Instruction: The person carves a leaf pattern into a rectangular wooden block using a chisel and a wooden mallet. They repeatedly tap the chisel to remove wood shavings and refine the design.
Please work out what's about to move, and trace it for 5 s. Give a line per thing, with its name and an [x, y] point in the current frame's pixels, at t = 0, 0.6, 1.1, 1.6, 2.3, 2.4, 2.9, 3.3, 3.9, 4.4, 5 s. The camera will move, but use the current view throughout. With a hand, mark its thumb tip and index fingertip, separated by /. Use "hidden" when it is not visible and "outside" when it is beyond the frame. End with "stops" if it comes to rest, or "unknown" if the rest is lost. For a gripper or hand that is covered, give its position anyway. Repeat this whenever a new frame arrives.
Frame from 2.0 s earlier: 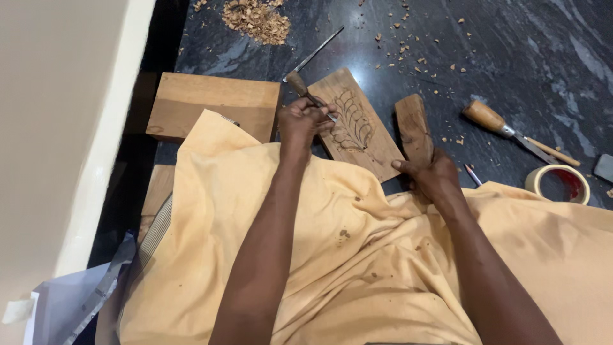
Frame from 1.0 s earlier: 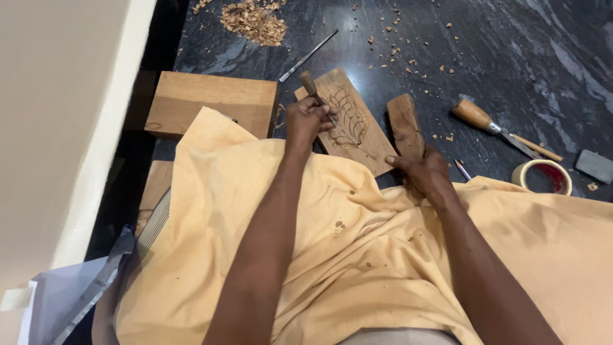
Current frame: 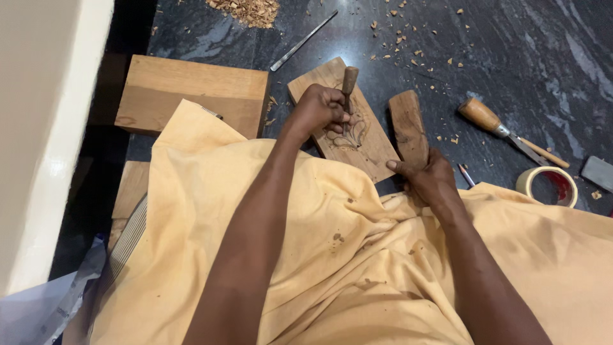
small dark-handled carving chisel: [347, 96] [358, 98] [358, 99] [360, 101] [344, 93] [344, 93] [348, 101] [341, 102] [335, 97] [342, 102] [322, 100]
wooden block mallet: [410, 136] [440, 107] [488, 67] [458, 51] [464, 81] [470, 71] [405, 67] [437, 60] [453, 54] [413, 39] [427, 100]
left hand: [345, 114]/[350, 110] [352, 118]/[357, 114] [352, 120]/[357, 117] [352, 121]/[357, 120] [341, 112]/[347, 110] [342, 113]/[347, 110] [344, 116]/[350, 113] [338, 120]/[343, 119] [334, 115]/[340, 108] [337, 119]/[342, 108] [327, 118]/[329, 111]
right hand: [390, 163]/[409, 157] [411, 143]/[432, 135] [442, 113]/[467, 95] [427, 98]/[459, 65] [431, 126]/[466, 94] [434, 121]/[473, 88] [416, 108]/[425, 61] [420, 106]/[446, 64] [425, 101]/[461, 54] [395, 78]/[417, 33] [411, 147]/[438, 109]

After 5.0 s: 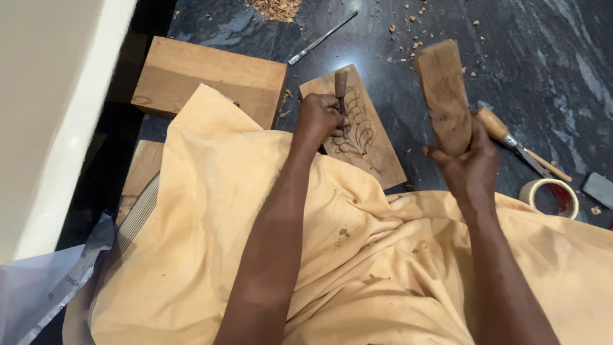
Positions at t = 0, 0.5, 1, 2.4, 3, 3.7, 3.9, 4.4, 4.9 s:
small dark-handled carving chisel: [341, 99] [341, 98] [347, 101] [332, 109] [333, 106] [338, 109] [339, 110] [326, 111] [329, 110]
wooden block mallet: [447, 107] [443, 109] [469, 37] [426, 45] [438, 34] [393, 27] [366, 43] [419, 37] [402, 32]
left hand: [344, 117]/[347, 110] [344, 115]/[347, 108] [342, 113]/[351, 113] [334, 119]/[337, 118] [337, 120]/[337, 118] [341, 124]/[339, 115] [342, 125]/[340, 115] [335, 125]/[329, 125] [330, 123]/[333, 127]
right hand: [426, 151]/[456, 117] [423, 152]/[453, 120] [428, 61]/[463, 30] [421, 96]/[444, 53] [414, 74]/[445, 19] [391, 66]/[403, 14] [397, 73]/[395, 29] [408, 79]/[430, 26] [388, 70]/[410, 8]

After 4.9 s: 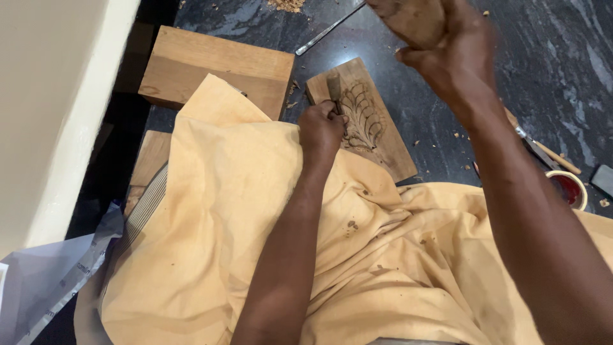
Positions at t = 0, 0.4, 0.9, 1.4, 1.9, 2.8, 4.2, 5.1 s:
small dark-handled carving chisel: [336, 101] [339, 102] [339, 106] [329, 101] [343, 107] [333, 91] [358, 120] [358, 120]
wooden block mallet: [414, 17] [354, 50] [351, 54] [424, 26] [387, 24] [496, 136] [448, 153] [450, 151]
left hand: [337, 113]/[339, 118] [343, 116]/[343, 114] [347, 122]/[345, 117] [344, 115]/[343, 112] [349, 123]/[345, 117] [346, 104]/[342, 97] [363, 138]/[368, 128] [364, 136]/[368, 128]
right hand: [398, 57]/outside [398, 54]/[383, 31] [396, 64]/[383, 38] [429, 71]/[450, 25] [411, 65]/[419, 13] [457, 177]/[482, 159] [424, 198]/[442, 174] [426, 197]/[443, 172]

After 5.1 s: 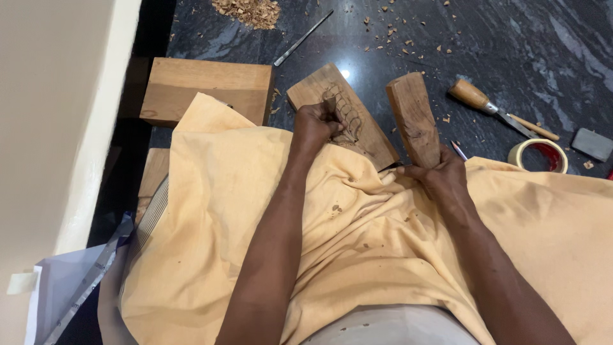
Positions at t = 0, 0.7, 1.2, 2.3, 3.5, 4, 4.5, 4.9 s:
small dark-handled carving chisel: [331, 110] [339, 136] [319, 112] [320, 115] [333, 119] [330, 117] [341, 133] [323, 113]
wooden block mallet: [417, 125] [373, 139] [412, 131] [413, 128] [419, 123] [421, 123] [390, 139] [425, 125]
left hand: [340, 124]/[342, 117] [341, 134]/[347, 129] [334, 120]/[336, 117] [334, 115]/[335, 115] [344, 126]/[346, 124] [342, 126]/[344, 123] [341, 128]/[347, 122] [338, 123]/[337, 120]
right hand: [400, 170]/[415, 146] [398, 167]/[405, 140] [409, 168]/[435, 146] [410, 164]/[437, 140] [413, 161]/[445, 137] [413, 161]/[447, 135] [404, 168]/[423, 142] [418, 164]/[451, 144]

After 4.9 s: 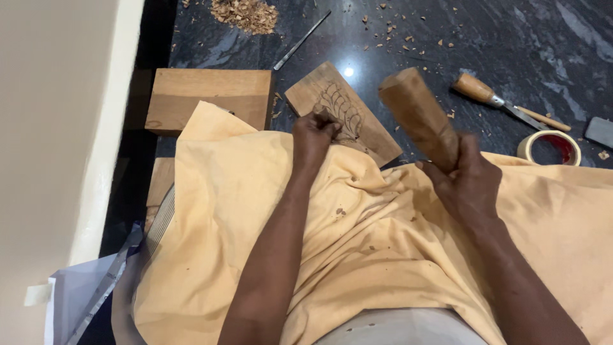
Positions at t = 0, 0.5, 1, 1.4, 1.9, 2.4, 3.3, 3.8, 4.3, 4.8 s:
small dark-handled carving chisel: [322, 116] [327, 119] [318, 112] [318, 112] [327, 115] [324, 115] [320, 113] [325, 116] [339, 119] [317, 113]
wooden block mallet: [424, 124] [414, 128] [429, 121] [421, 126] [417, 127] [383, 141] [407, 131] [405, 133] [392, 133] [407, 130]
right hand: [419, 164]/[451, 142] [411, 166]/[441, 139] [418, 162]/[452, 143] [417, 166]/[446, 141] [412, 167]/[444, 139] [399, 168]/[416, 143] [407, 168]/[434, 142] [406, 169]/[432, 143] [400, 167]/[421, 140] [409, 167]/[435, 142]

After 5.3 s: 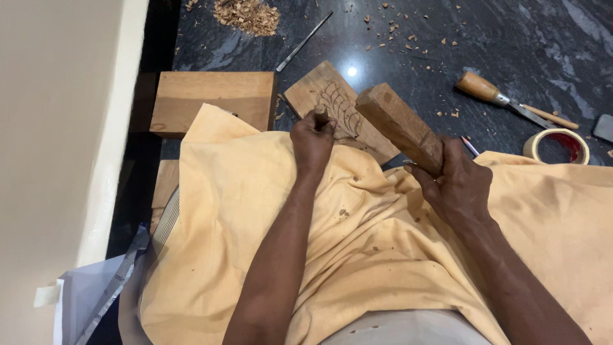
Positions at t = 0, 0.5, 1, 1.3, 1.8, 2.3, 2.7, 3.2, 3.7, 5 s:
small dark-handled carving chisel: [321, 117] [339, 122] [314, 116] [319, 115] [324, 120] [320, 115] [307, 113] [290, 112] [282, 117] [376, 188]
wooden block mallet: [406, 132] [390, 130] [413, 126] [412, 127] [397, 120] [412, 119] [370, 134] [425, 123] [433, 124] [439, 113]
wooden block with carved leaf pattern: [342, 116] [342, 116] [342, 116] [342, 116] [342, 116] [342, 116] [342, 116] [342, 116] [342, 116] [358, 79]
left hand: [332, 122]/[331, 121] [330, 127]/[336, 123] [323, 121]/[324, 115] [328, 121]/[325, 115] [324, 121]/[325, 118] [329, 118]/[325, 112] [337, 123]/[335, 120] [300, 108]/[301, 107] [290, 111]/[288, 108] [368, 191]/[371, 186]
right hand: [409, 169]/[435, 141] [399, 159]/[420, 134] [412, 165]/[439, 142] [411, 165]/[440, 140] [404, 156]/[427, 127] [413, 158]/[442, 129] [391, 163]/[405, 131] [418, 161]/[445, 140] [406, 154]/[434, 121] [359, 115]/[399, 55]

